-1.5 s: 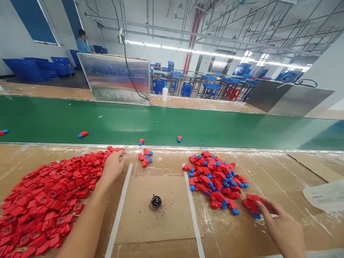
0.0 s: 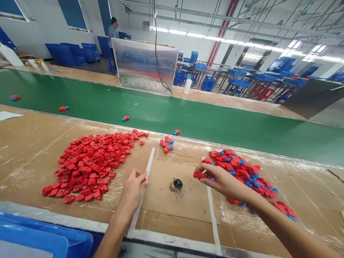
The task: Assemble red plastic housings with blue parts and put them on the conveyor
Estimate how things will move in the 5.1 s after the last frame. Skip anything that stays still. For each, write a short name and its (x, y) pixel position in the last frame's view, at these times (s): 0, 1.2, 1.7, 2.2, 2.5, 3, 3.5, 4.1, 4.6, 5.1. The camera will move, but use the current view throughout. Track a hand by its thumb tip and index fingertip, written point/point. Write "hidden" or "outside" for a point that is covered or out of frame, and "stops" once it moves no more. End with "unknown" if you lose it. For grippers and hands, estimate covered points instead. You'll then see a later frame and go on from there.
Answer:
red plastic housing: (144, 180) (153, 182) (172, 190) (157, 186) (162, 186) (155, 186) (153, 184) (164, 186) (167, 191) (170, 194)
red piece with blue tip: (199, 175) (185, 181) (189, 180) (188, 181) (189, 182) (188, 181) (187, 180) (186, 180) (174, 189) (173, 192)
left hand: (145, 180)/(150, 174) (154, 185)/(156, 180) (172, 191)/(173, 184) (159, 188)/(162, 182) (164, 190)/(168, 182) (160, 187)/(159, 186) (157, 183)/(158, 175) (165, 187)/(167, 177) (170, 194)/(170, 188) (173, 196)/(174, 193)
right hand: (202, 178)/(198, 175) (187, 183)/(183, 181) (190, 182)/(187, 180) (191, 183)/(187, 181) (192, 184)/(188, 182) (191, 184)/(188, 181) (190, 183)/(187, 180) (188, 182)/(186, 178) (177, 193)/(174, 188) (176, 196)/(173, 196)

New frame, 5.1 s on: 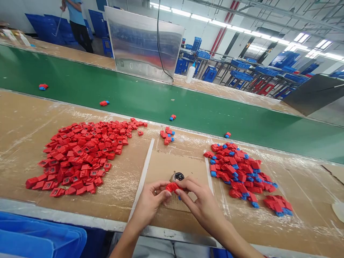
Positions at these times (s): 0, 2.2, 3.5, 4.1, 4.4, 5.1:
red plastic housing: hidden hidden (141, 169) (164, 190) (167, 192) (168, 196)
red piece with blue tip: (173, 118) (186, 122) (192, 156) (189, 176) (187, 179) (187, 176)
left hand: (173, 191)/(174, 187) (138, 151)/(138, 151) (146, 171)/(145, 166) (168, 195)/(169, 185) (170, 197)/(170, 187) (170, 201)/(172, 193)
right hand: (177, 191)/(173, 191) (184, 123)/(185, 121) (192, 159)/(191, 157) (192, 180)/(186, 175) (188, 182)/(183, 179) (188, 181)/(183, 176)

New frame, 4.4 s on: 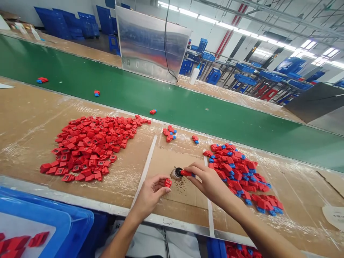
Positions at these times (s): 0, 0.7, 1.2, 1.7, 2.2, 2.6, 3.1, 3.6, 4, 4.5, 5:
red plastic housing: (168, 183) (169, 186) (170, 189) (168, 193) (175, 191) hidden hidden hidden hidden hidden hidden
red plastic housing: hidden hidden hidden hidden hidden (123, 141) (138, 152) (150, 170) (150, 171) (167, 181) (168, 184)
red piece with blue tip: (187, 173) (187, 170) (177, 187) (173, 192) (183, 191) (272, 190) hidden hidden hidden hidden hidden
red piece with blue tip: (153, 112) (153, 112) (153, 112) (153, 112) (153, 112) (153, 112) (153, 112) (182, 112) (181, 116) (186, 152) (181, 174)
left hand: (170, 187)/(171, 179) (170, 191)/(172, 184) (172, 195)/(176, 187) (168, 197)/(174, 195) (164, 191)/(167, 175) (128, 141)/(122, 141) (144, 153)/(140, 148) (154, 172)/(154, 167) (153, 175)/(155, 165) (170, 187)/(171, 178) (172, 189)/(171, 182)
right hand: (187, 175)/(183, 173) (188, 174)/(184, 169) (179, 189)/(175, 184) (176, 195)/(171, 197) (189, 193)/(182, 189) (277, 191)/(274, 190) (210, 135)/(209, 138) (181, 121)/(182, 118) (184, 123)/(185, 121) (193, 160)/(191, 160) (187, 175)/(185, 172)

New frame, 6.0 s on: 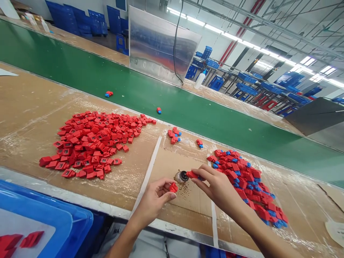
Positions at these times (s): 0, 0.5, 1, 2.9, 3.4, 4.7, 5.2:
red plastic housing: hidden hidden hidden hidden (129, 164) (174, 184) (177, 189)
red piece with blue tip: (192, 175) (184, 181) (180, 187) hidden hidden hidden hidden
red piece with blue tip: (159, 110) (159, 110) (159, 110) (159, 110) (189, 116) (196, 176) (195, 170)
right hand: (193, 178)/(191, 174) (188, 184)/(183, 179) (184, 191)/(178, 186) (201, 128)/(201, 128) (186, 124)/(187, 121) (194, 180)/(189, 177) (195, 174)/(188, 170)

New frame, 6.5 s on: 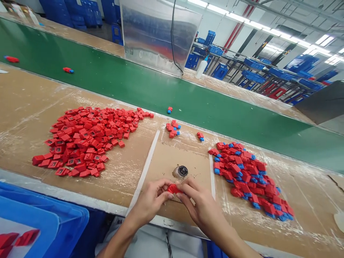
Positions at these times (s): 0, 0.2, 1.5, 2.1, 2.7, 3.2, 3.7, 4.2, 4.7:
red plastic housing: (171, 188) (184, 189) hidden hidden hidden hidden hidden hidden hidden
red plastic housing: hidden hidden (146, 182) (166, 192) (189, 204) (165, 176) (165, 180) (167, 183) (170, 184)
red piece with blue tip: (178, 189) (195, 190) hidden hidden hidden hidden hidden hidden hidden
red piece with blue tip: (169, 110) (169, 110) (180, 109) (232, 133) (248, 185) (226, 182) (200, 171) (193, 171) (190, 167)
left hand: (174, 194)/(180, 189) (167, 190)/(168, 173) (136, 151)/(138, 156) (207, 237)/(221, 228) (194, 208)/(196, 201) (165, 178)/(163, 172) (167, 186)/(166, 171) (170, 189)/(167, 179) (172, 190)/(172, 179)
right hand: (179, 192)/(173, 193) (199, 193)/(192, 187) (181, 116)/(181, 114) (216, 131)/(216, 128) (224, 177)/(223, 172) (214, 182)/(208, 177) (195, 173)/(191, 169) (192, 174)/(189, 172) (192, 170)/(188, 164)

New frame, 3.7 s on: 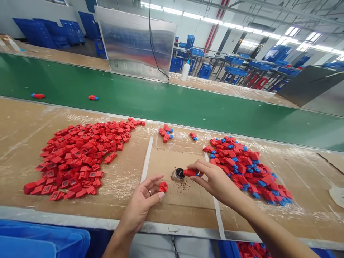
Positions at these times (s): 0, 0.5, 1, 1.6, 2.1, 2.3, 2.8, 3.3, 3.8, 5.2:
red plastic housing: (163, 187) (165, 190) (168, 190) (168, 194) (167, 198) (166, 201) (221, 182) hidden hidden hidden
red plastic housing: hidden hidden hidden hidden hidden hidden hidden (119, 157) (153, 180) (161, 189)
red piece with blue tip: (193, 136) (193, 136) (193, 136) (193, 136) (193, 136) (193, 136) (193, 136) (193, 136) (190, 137) (186, 175)
red piece with blue tip: (191, 173) (185, 174) (179, 172) (170, 191) (166, 198) (166, 202) (235, 186) hidden hidden hidden
left hand: (165, 192)/(163, 178) (169, 195)/(166, 185) (171, 195)/(170, 185) (172, 201)/(173, 193) (170, 203)/(175, 195) (169, 206)/(175, 200) (123, 171)/(123, 163) (124, 157)/(123, 156) (156, 183)/(156, 175) (164, 192)/(163, 189)
right hand: (191, 175)/(187, 171) (189, 176)/(185, 174) (187, 172)/(183, 167) (179, 191)/(171, 184) (177, 198)/(169, 197) (176, 202)/(171, 204) (233, 193)/(230, 183) (259, 171)/(262, 164) (186, 134)/(189, 136) (188, 178)/(183, 174)

